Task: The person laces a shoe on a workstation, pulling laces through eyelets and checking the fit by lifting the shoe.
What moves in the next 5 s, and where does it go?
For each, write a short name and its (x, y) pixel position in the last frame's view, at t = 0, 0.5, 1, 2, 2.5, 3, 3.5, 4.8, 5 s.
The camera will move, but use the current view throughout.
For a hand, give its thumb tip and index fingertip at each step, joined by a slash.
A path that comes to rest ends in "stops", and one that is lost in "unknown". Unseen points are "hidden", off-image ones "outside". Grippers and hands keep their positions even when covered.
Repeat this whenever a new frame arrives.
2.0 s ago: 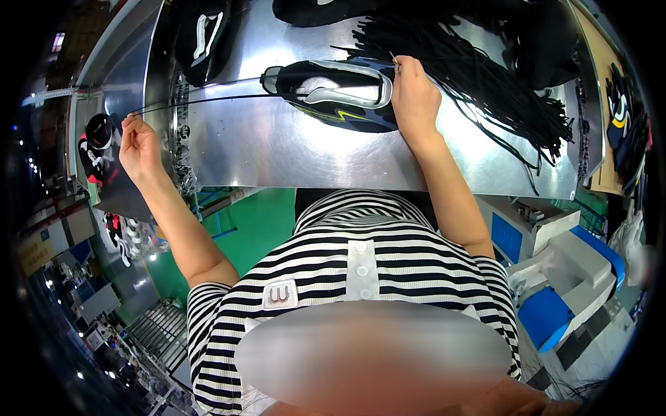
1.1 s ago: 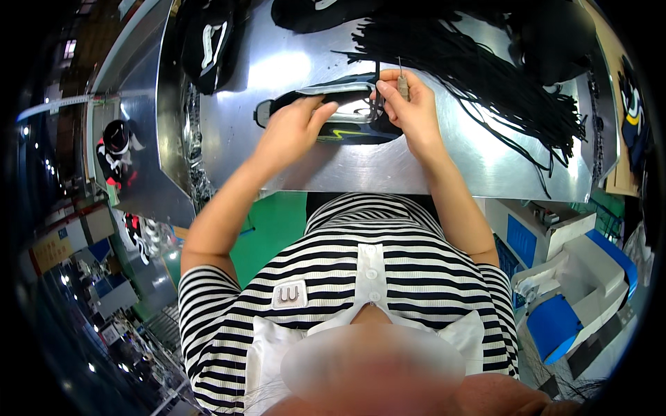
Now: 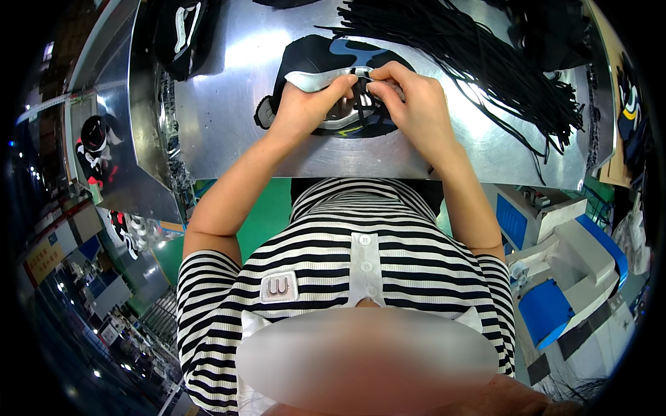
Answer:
black and blue shoe upper with yellow stripe: (338, 88) (337, 90) (344, 91) (341, 87) (342, 88) (350, 90) (345, 106) (338, 120) (339, 117)
black shoelace: (362, 96) (367, 99) (368, 104) (368, 82) (367, 84) (370, 92) (356, 120) (361, 131) (359, 130)
small lacing hook tool: (389, 85) (397, 68) (376, 51) (378, 110) (378, 112) (373, 114) (367, 115) (380, 109) (376, 109)
left hand: (352, 80)/(351, 83) (344, 80)/(344, 102) (338, 129)/(333, 127) (351, 103)/(341, 85) (352, 106)/(345, 93) (357, 126)/(357, 113) (341, 140)/(345, 132) (346, 119)/(338, 93) (346, 117)/(339, 89)
right hand: (373, 87)/(379, 78) (393, 74)/(396, 63) (373, 54)/(377, 47) (372, 118)/(378, 103) (372, 119)/(378, 107) (366, 121)/(376, 107) (365, 123)/(361, 112) (368, 115)/(367, 94) (369, 116)/(374, 109)

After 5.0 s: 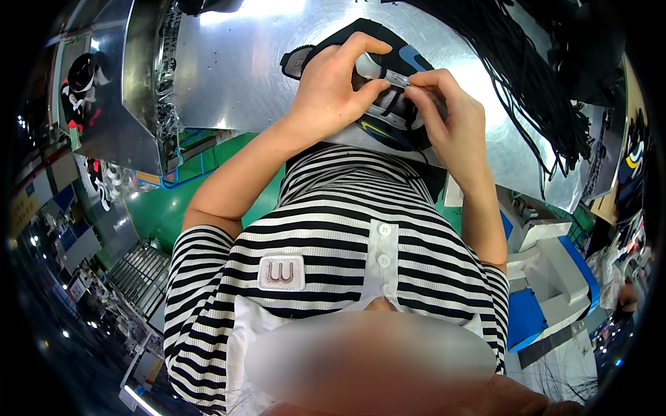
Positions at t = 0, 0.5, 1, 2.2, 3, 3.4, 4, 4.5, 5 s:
black and blue shoe upper with yellow stripe: (375, 83) (384, 75) (383, 67) (401, 60) (402, 9) (407, 9) (387, 54) stops
black shoelace: (393, 102) (393, 102) (413, 78) (433, 67) (433, 18) (427, 36) (428, 52) (424, 50) (420, 51)
small lacing hook tool: (418, 85) (403, 76) (445, 67) (452, 108) (472, 97) (403, 148) (528, 81) (462, 73) (450, 74)
left hand: (381, 85)/(380, 54) (385, 85)/(397, 58) (382, 65)/(387, 24) (407, 79)/(406, 60) (404, 40)/(406, 28) (406, 43)/(411, 28) (399, 68)/(394, 52) (409, 77)/(399, 54) (412, 81)/(398, 57)
right hand: (409, 90)/(415, 85) (393, 77)/(405, 61) (441, 73)/(441, 64) (440, 105)/(452, 100) (444, 86)/(451, 79) (385, 151)/(386, 145) (499, 57)/(505, 59) (435, 63)/(441, 62) (427, 65)/(437, 65)

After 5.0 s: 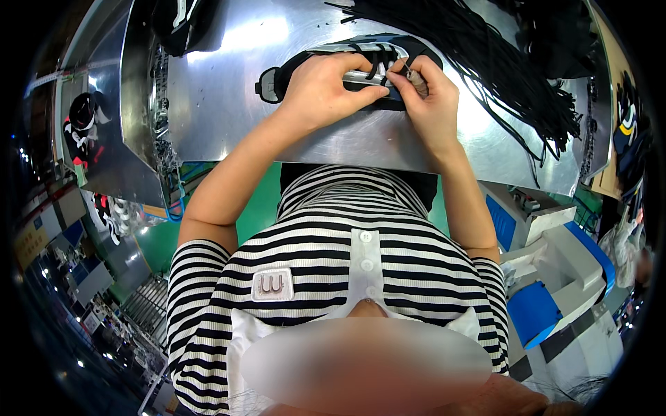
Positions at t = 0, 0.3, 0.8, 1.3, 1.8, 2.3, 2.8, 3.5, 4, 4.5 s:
black and blue shoe upper with yellow stripe: (356, 73) (357, 71) (356, 71) (354, 79) (353, 87) (365, 97) (352, 92) (353, 94) (360, 99) (356, 80)
black shoelace: (382, 62) (385, 62) (385, 63) (375, 81) (383, 110) (397, 98) (376, 96) (377, 105) (372, 112) (377, 83)
small lacing hook tool: (415, 79) (414, 84) (412, 105) (476, 121) (396, 83) (404, 79) (412, 75) (405, 98) (409, 89) (412, 82)
left hand: (379, 93)/(364, 72) (381, 88)/(367, 72) (379, 90)/(366, 77) (365, 106)/(358, 97) (365, 109)/(366, 103) (371, 119)/(373, 109) (364, 75)/(353, 63) (366, 91)/(361, 71) (362, 88)/(369, 65) (368, 76)/(351, 34)
right hand: (392, 75)/(400, 73) (390, 76)/(405, 71) (399, 101)/(408, 98) (456, 114)/(465, 99) (381, 91)/(380, 78) (538, 27)/(537, 16) (388, 80)/(388, 74) (393, 101)/(396, 96) (368, 91)/(380, 72) (398, 79)/(404, 73)

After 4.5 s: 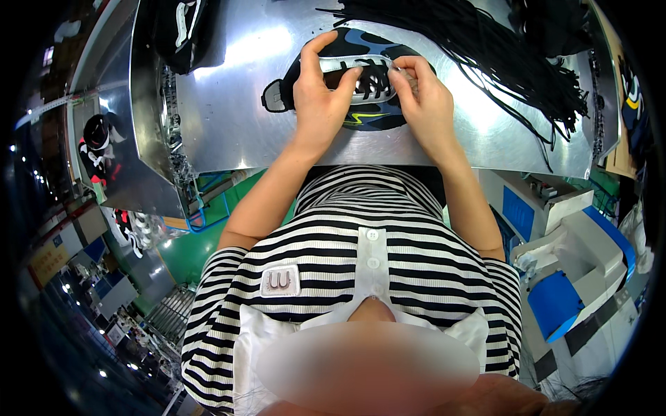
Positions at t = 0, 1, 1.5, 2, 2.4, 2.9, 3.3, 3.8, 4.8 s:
black and blue shoe upper with yellow stripe: (352, 81) (355, 79) (357, 77) (367, 74) (369, 64) (353, 76) (353, 84) (354, 79) (357, 78)
black shoelace: (373, 81) (373, 52) (375, 51) (373, 66) (372, 58) (370, 74) (368, 73) (375, 67) (375, 76)
small lacing hook tool: (407, 76) (388, 78) (389, 68) (380, 163) (361, 159) (410, 106) (402, 73) (399, 106) (395, 107)
left hand: (362, 75)/(340, 38) (349, 55)/(362, 51) (351, 57)/(361, 55) (349, 33)/(362, 36) (354, 23)/(364, 25) (346, 107)/(337, 77) (356, 105)/(351, 86) (357, 95)/(353, 80) (361, 113)/(366, 91)
right hand: (393, 75)/(398, 69) (375, 80)/(373, 67) (373, 70)/(379, 64) (355, 145)/(368, 143) (347, 149)/(352, 148) (382, 105)/(385, 102) (376, 70)/(377, 70) (384, 107)/(390, 101) (374, 107)/(387, 100)

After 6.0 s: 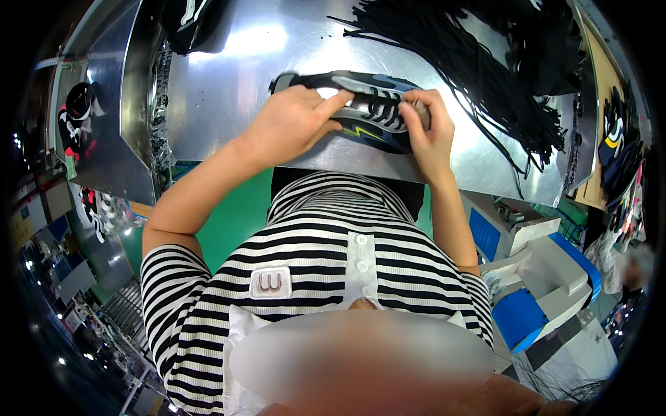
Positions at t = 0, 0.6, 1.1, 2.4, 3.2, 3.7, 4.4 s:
black and blue shoe upper with yellow stripe: (354, 109) (333, 108) (269, 88) (385, 91) (378, 135) (344, 147) (388, 144)
black shoelace: (379, 107) (354, 98) (296, 114) (369, 102) (388, 149) (363, 152) (407, 142)
small lacing hook tool: (419, 110) (379, 124) (353, 118) hidden (450, 137) (394, 137) (466, 119)
left hand: (333, 128)/(339, 102) (312, 134)/(309, 114) (268, 83)/(277, 70) (309, 75)/(315, 35) (363, 101)/(387, 62) (365, 81)/(375, 67) (399, 102)/(402, 100)
right hand: (401, 106)/(404, 99) (363, 122)/(365, 117) (337, 125)/(335, 117) (417, 98)/(420, 88) (431, 133)/(442, 139) (384, 128)/(367, 114) (446, 120)/(442, 104)

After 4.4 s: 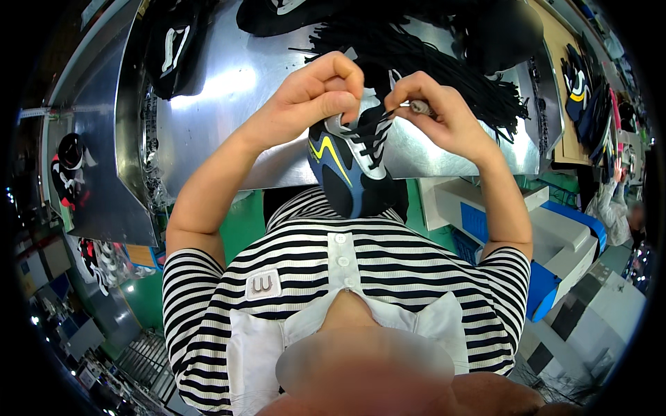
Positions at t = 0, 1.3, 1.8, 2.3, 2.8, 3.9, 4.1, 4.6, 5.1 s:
black and blue shoe upper with yellow stripe: (354, 140) (348, 106) (319, 131) (340, 135) (349, 141) (265, 123) (142, 145) (142, 56) (162, 30)
black shoelace: (369, 135) (359, 114) (345, 131) (363, 138) (366, 152) (327, 133) hidden hidden hidden
small lacing hook tool: (417, 106) hidden (388, 105) (401, 114) (407, 130) (367, 88) (357, 83) (340, 73) (328, 67)
black and blue shoe upper with yellow stripe: (291, 8) (291, 8) (291, 8) (291, 8) (291, 8) (291, 8) (291, 8) (252, 77) (242, 95)
left hand: (352, 101)/(356, 99) (314, 97)/(335, 85) (305, 104)/(333, 93) (316, 119)/(343, 106) (323, 137)/(353, 118) (296, 130)/(307, 106) (190, 152)/(185, 139) (165, 70)/(168, 57) (227, 88)/(224, 57)
right hand: (401, 112)/(393, 98) (409, 94)/(399, 88) (368, 109)/(360, 84) (401, 125)/(390, 108) (393, 137)/(386, 121) (350, 94)/(338, 75) (268, 56)/(244, 42) (291, 52)/(279, 50) (323, 72)/(321, 62)

